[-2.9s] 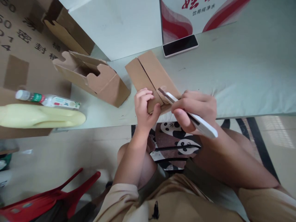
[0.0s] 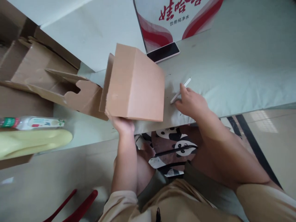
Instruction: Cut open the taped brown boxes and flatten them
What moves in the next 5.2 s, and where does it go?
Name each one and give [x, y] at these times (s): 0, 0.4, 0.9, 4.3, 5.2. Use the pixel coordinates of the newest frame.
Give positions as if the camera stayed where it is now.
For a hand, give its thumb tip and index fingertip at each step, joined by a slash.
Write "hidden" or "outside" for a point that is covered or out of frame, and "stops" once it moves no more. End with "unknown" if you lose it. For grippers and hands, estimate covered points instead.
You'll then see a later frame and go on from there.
small brown cardboard box: [135, 84] [144, 89] [144, 85] [194, 104] outside
white utility knife: [181, 91] [181, 84] stops
left hand: [111, 107]/[114, 98] [118, 105]/[120, 102] [120, 109]/[127, 106] [130, 100]/[125, 96] [119, 109]/[123, 111]
right hand: [178, 101]/[180, 84] [171, 94]/[166, 90] [157, 111]/[163, 102] unknown

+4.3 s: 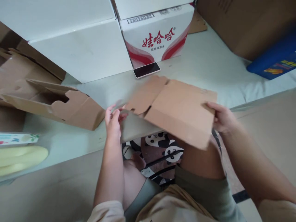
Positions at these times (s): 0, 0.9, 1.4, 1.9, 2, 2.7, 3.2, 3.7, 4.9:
small brown cardboard box: [173, 110] [188, 26] hidden hidden hidden hidden hidden hidden hidden
brown cardboard box with tabbed flaps: [58, 104] [58, 104] [58, 104] [110, 121] [116, 117] [122, 111] [127, 101] [131, 105] [121, 96]
left hand: [119, 110]/[114, 107] [109, 118]/[112, 119] [77, 137]/[85, 137] [34, 158]/[41, 138] [50, 154]/[66, 136] [80, 151]/[89, 144] [106, 117]/[93, 108] [109, 120]/[89, 103] [102, 113]/[115, 112]

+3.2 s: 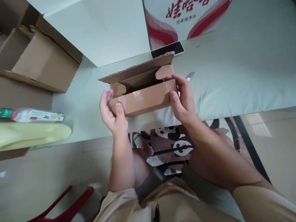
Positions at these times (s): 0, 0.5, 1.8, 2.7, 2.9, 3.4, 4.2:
white utility knife: [190, 77] [190, 77] [190, 77] [184, 84] [180, 84] [190, 112] [172, 127]
brown cardboard box with tabbed flaps: [141, 88] [145, 93] [135, 81] [142, 88] [143, 88] stops
left hand: [119, 105]/[106, 93] [123, 107]/[102, 87] [115, 100]/[128, 99] [129, 111]/[140, 96] [131, 111]/[140, 96] [135, 111]/[143, 95] [135, 111]/[142, 95]
right hand: [171, 93]/[168, 76] [169, 92]/[172, 63] [166, 111]/[153, 87] [175, 93]/[176, 89] [174, 88]/[173, 89] [177, 116]/[181, 119] [172, 132]/[165, 136]

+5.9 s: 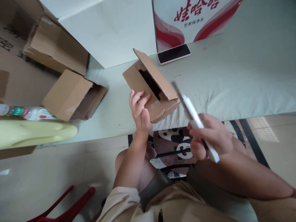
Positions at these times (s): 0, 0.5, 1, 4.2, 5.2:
white utility knife: hidden [177, 92] [170, 96] stops
brown cardboard box with tabbed flaps: [152, 86] [142, 91] [133, 91] [145, 103] outside
left hand: [143, 110]/[150, 95] [133, 111]/[138, 100] [105, 107]/[116, 101] [110, 103]/[116, 102] [107, 97]/[121, 98]
right hand: [190, 135]/[184, 133] [175, 103]/[174, 100] [165, 112]/[164, 101] [186, 87]/[179, 96] unknown

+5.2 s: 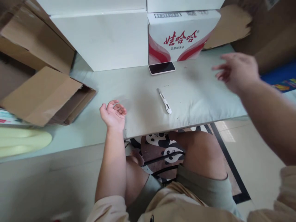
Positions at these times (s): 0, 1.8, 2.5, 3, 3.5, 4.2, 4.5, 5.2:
brown cardboard box with clear tape: [49, 97] [129, 100] [137, 101] [138, 103] [141, 106] [131, 102] [128, 93] [136, 98]
left hand: [101, 100]/[115, 102] [97, 112]/[100, 117] [101, 124]/[97, 124] [123, 129]/[116, 126] [125, 121]/[119, 121] [115, 109]/[111, 101] [95, 110]/[93, 98] [131, 111]/[129, 110]

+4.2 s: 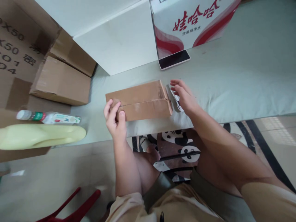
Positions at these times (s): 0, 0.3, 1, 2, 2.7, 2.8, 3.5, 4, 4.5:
white utility knife: [176, 100] [176, 100] [176, 100] hidden hidden hidden hidden [182, 87] [206, 101]
brown cardboard box with clear tape: [139, 102] [135, 93] [142, 98] [166, 116] [169, 117] [168, 117] [166, 118] [169, 118] [169, 116]
left hand: [122, 111]/[120, 103] [106, 112]/[106, 101] [140, 111]/[139, 109] [163, 136]/[168, 122] [166, 138]/[172, 125] [165, 137]/[172, 125] [159, 132]/[169, 126] [165, 144]/[174, 125] [166, 135]/[174, 124]
right hand: [173, 85]/[168, 82] [163, 95]/[155, 88] [159, 110]/[149, 100] [161, 102]/[162, 95] [166, 91]/[167, 95] [168, 90]/[165, 91] [180, 93]/[181, 88] [183, 97]/[177, 92] [189, 90]/[185, 98]

